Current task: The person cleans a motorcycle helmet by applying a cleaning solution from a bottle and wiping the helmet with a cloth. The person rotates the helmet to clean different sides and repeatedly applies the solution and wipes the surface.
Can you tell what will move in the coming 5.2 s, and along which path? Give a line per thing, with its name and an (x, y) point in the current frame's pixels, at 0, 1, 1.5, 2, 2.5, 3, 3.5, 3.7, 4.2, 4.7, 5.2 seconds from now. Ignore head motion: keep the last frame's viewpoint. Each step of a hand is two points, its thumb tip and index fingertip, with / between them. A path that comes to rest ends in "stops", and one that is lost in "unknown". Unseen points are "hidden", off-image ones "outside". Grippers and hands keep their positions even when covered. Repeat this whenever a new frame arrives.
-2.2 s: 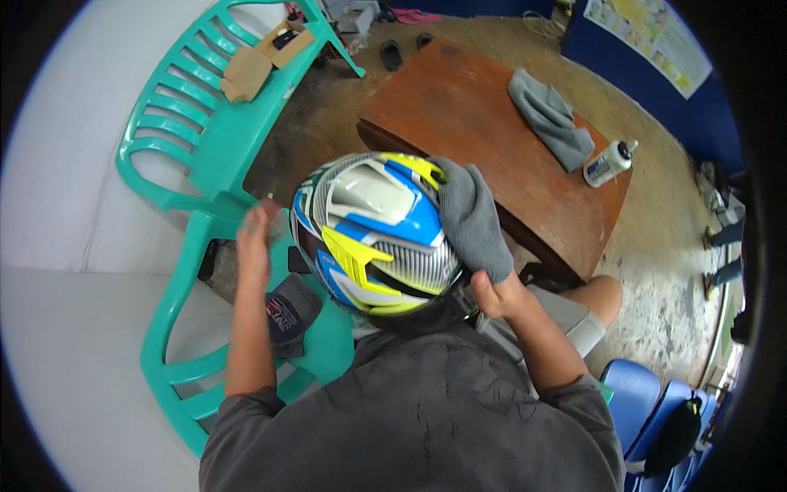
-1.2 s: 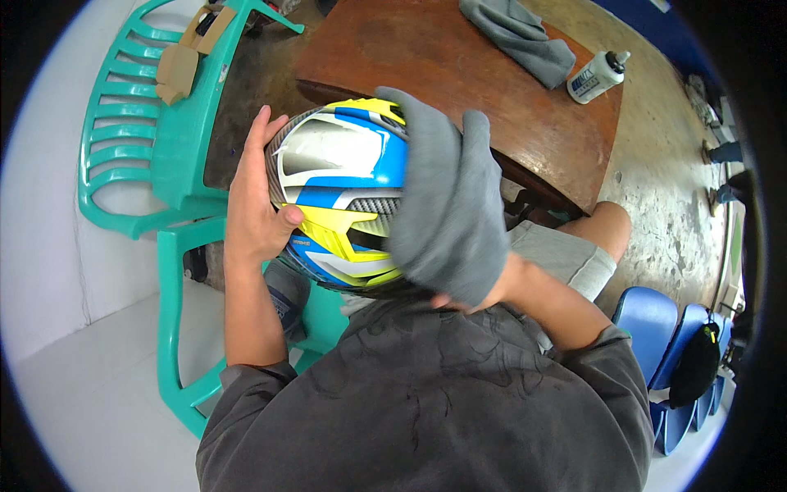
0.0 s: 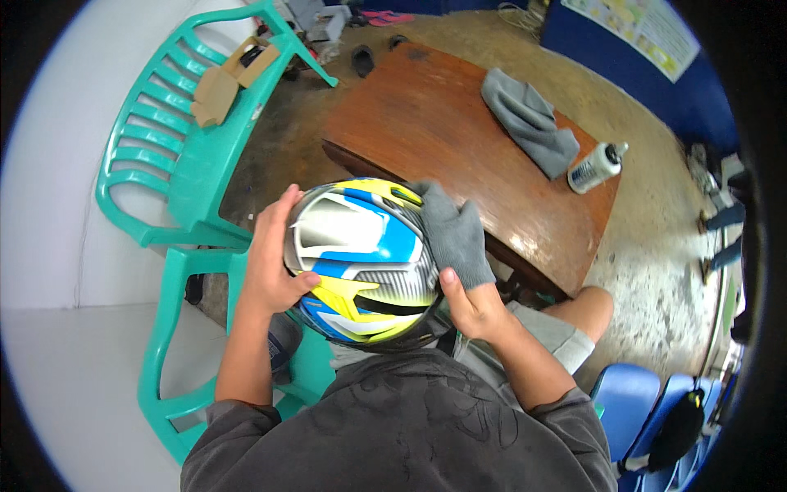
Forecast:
blue, yellow and white motorcycle helmet: (364, 262) (348, 266) (344, 264) (330, 282) (327, 284) (335, 280) (335, 271) (325, 280) (336, 270) (359, 263) (356, 265)
grey microfiber cloth: (455, 234) (419, 220) (428, 227) (382, 228) (395, 235) (401, 237) (401, 225) (375, 230) (369, 202) (387, 185) (384, 176)
left hand: (321, 280)/(288, 190) (330, 293)/(284, 187) (320, 288)/(275, 184) (337, 312)/(282, 184) (343, 308)/(287, 177) (340, 310)/(287, 182) (331, 315)/(274, 187) (321, 320)/(269, 185) (325, 316)/(264, 186) (328, 309)/(271, 180) (331, 314)/(274, 182)
right hand: (429, 296)/(426, 260) (424, 293)/(408, 249) (443, 339)/(428, 288) (381, 318)/(369, 269) (387, 321)/(380, 279) (386, 311)/(378, 261) (381, 302)/(363, 253) (371, 303)/(356, 259) (367, 289)/(372, 236) (379, 243)/(429, 239) (395, 223)/(446, 232)

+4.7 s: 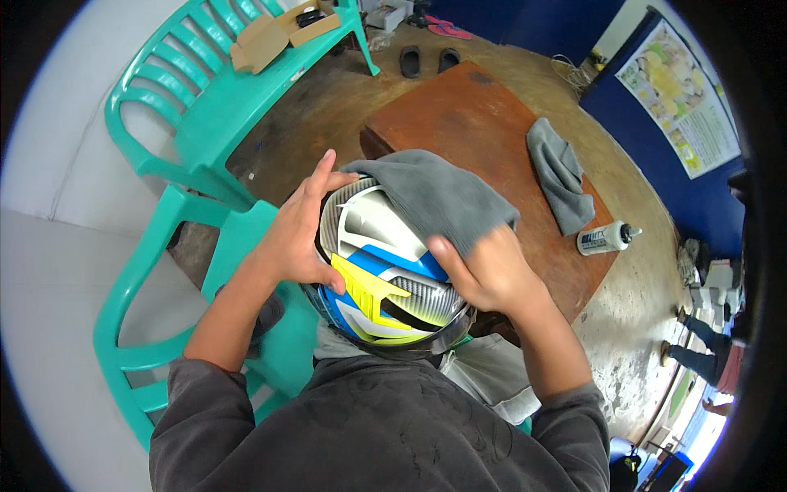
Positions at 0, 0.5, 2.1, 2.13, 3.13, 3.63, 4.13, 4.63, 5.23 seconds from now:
blue, yellow and white motorcycle helmet: (393, 266) (391, 267) (354, 292) (353, 292) (386, 275) (338, 285) (366, 297) (375, 299) (360, 284)
grey microfiber cloth: (443, 199) (437, 188) (387, 217) (387, 213) (399, 185) (394, 236) (377, 198) (413, 230) (419, 240)
left hand: (347, 303)/(325, 152) (348, 308)/(328, 156) (360, 316)/(313, 162) (361, 314)/(312, 160) (371, 306)/(319, 160) (339, 300)/(292, 156) (356, 302)/(305, 160) (377, 308)/(345, 170) (361, 299)/(327, 166)
right hand: (423, 253)/(462, 261) (437, 237)/(474, 259) (375, 295)/(394, 260) (373, 285)/(404, 258) (413, 247)/(413, 200) (405, 354)/(399, 306) (347, 280)/(398, 273) (411, 319)/(441, 295) (429, 330)/(426, 280)

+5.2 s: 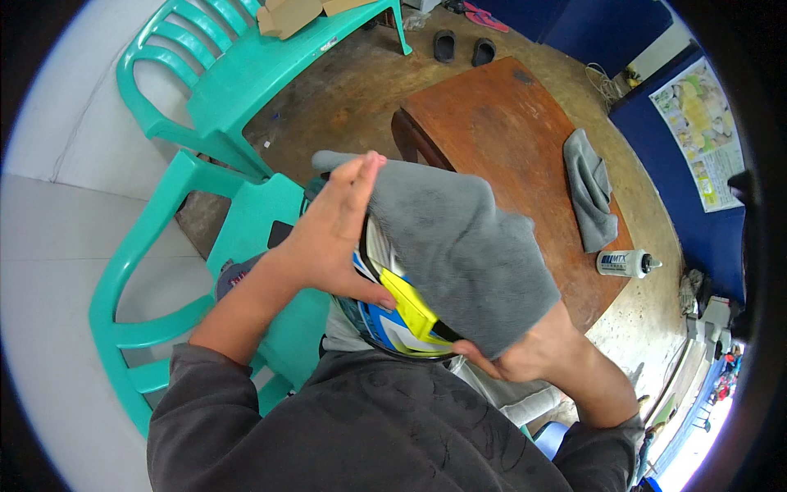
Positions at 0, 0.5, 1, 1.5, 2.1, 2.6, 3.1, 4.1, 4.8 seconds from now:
blue, yellow and white motorcycle helmet: (393, 289) (404, 281) (400, 264) (394, 262) (383, 269) (364, 274) (355, 286) (352, 277) (396, 287)
grey microfiber cloth: (461, 248) (437, 213) (496, 248) (398, 146) (454, 241) (425, 203) (400, 209) (404, 204) (425, 235)
left hand: (388, 301)/(373, 154) (375, 303)/(331, 150) (356, 309)/(321, 149) (319, 291)/(286, 140) (321, 275)/(306, 136) (332, 197)/(334, 117) (324, 209)/(327, 130) (310, 243)/(312, 125) (338, 180)/(325, 103)
right hand: (459, 344)/(463, 292) (422, 283)/(454, 267) (468, 307)/(491, 290) (338, 193)/(378, 214) (456, 356)/(465, 327) (391, 288)/(415, 259) (396, 284)/(408, 266) (397, 282)/(425, 273) (347, 213)/(360, 208)

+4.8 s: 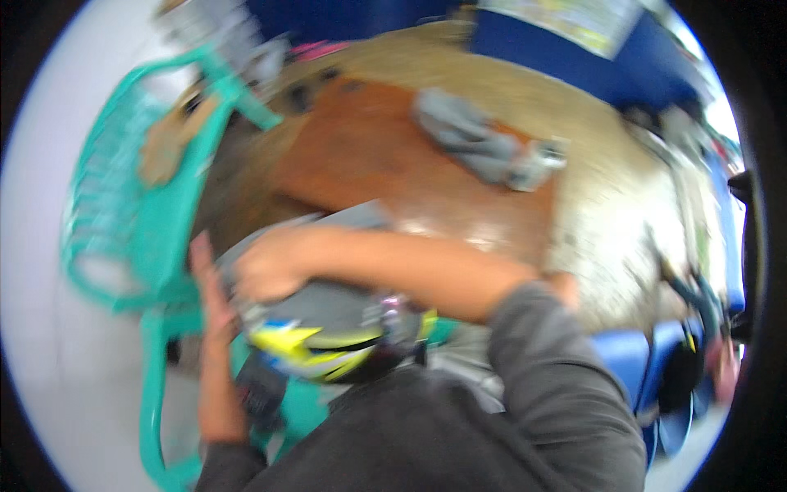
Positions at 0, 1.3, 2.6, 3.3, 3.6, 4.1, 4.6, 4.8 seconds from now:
blue, yellow and white motorcycle helmet: (334, 338) (381, 340) (320, 332) (315, 325) (311, 327) (302, 329) stops
grey microfiber cloth: (322, 289) (313, 286) (338, 276) (382, 207) (357, 234) (345, 260) (341, 254) (358, 274)
left hand: (237, 291)/(203, 239) (248, 320)/(196, 267) (234, 342)/(209, 264) (224, 347)/(219, 270) (224, 351)/(220, 273) (221, 335)/(221, 273) (230, 336)/(226, 268) (226, 333)/(225, 267)
right hand: (252, 311)/(265, 300) (249, 304)/(261, 297) (294, 258)/(295, 261) (432, 173)/(392, 167) (398, 251)/(369, 240) (371, 327)/(372, 308) (367, 331)/(352, 311) (397, 336)/(378, 323)

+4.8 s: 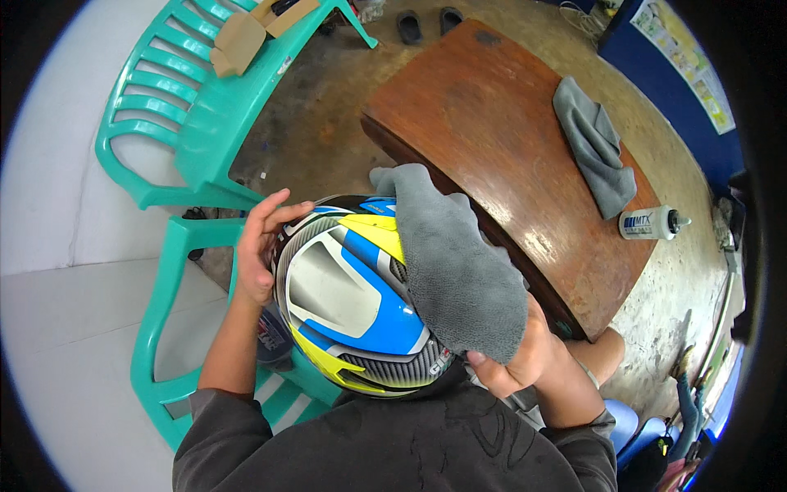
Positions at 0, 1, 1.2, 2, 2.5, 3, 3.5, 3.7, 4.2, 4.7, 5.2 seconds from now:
blue, yellow and white motorcycle helmet: (363, 295) (370, 293) (382, 294) (387, 281) (383, 274) (383, 277) (384, 277) (384, 280) (385, 279) (384, 284) (369, 295)
grey microfiber cloth: (457, 264) (475, 260) (493, 254) (544, 299) (564, 307) (554, 310) (550, 302) (546, 302) (544, 299) (543, 300) (490, 300)
left hand: (264, 285)/(284, 188) (271, 264)/(293, 195) (292, 249)/(302, 195) (276, 209)/(289, 184) (267, 213)/(278, 191) (274, 208)/(287, 189) (276, 206)/(290, 186) (278, 207)/(291, 186) (277, 208)/(291, 186) (279, 207)/(294, 185) (300, 214)/(316, 192)
right hand: (472, 357)/(459, 335) (499, 353)/(485, 328) (526, 330)/(505, 299) (586, 316)/(574, 296) (602, 326)/(592, 300) (607, 328)/(593, 302) (604, 322)/(587, 297) (603, 321)/(584, 297) (600, 315)/(579, 292) (599, 316)/(577, 292) (467, 386)/(448, 362)

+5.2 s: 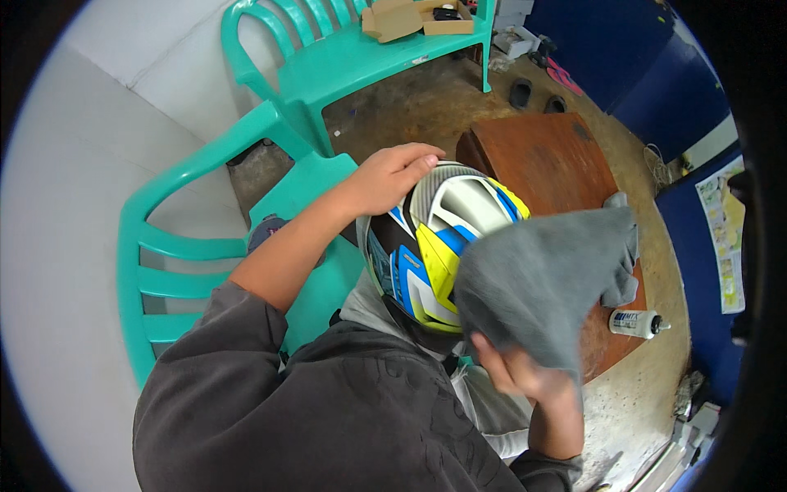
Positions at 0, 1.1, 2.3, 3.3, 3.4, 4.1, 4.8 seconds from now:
blue, yellow and white motorcycle helmet: (433, 252) (468, 226) (484, 233) (439, 286) (438, 285) (407, 234) (388, 217)
grey microfiber cloth: (541, 283) (494, 192) (522, 207) (524, 216) (524, 216) (632, 362) (514, 326)
left hand: (431, 160)/(440, 157) (391, 145)/(393, 131) (412, 139)/(412, 145) (404, 137)/(407, 139) (404, 136)/(407, 138) (346, 122)/(367, 133) (326, 128)/(345, 131)
right hand: (483, 357)/(495, 317) (363, 256)/(353, 236) (398, 245)/(411, 236) (443, 182)/(447, 190) (453, 176)/(455, 188) (684, 382)/(687, 335) (529, 320)/(520, 320)

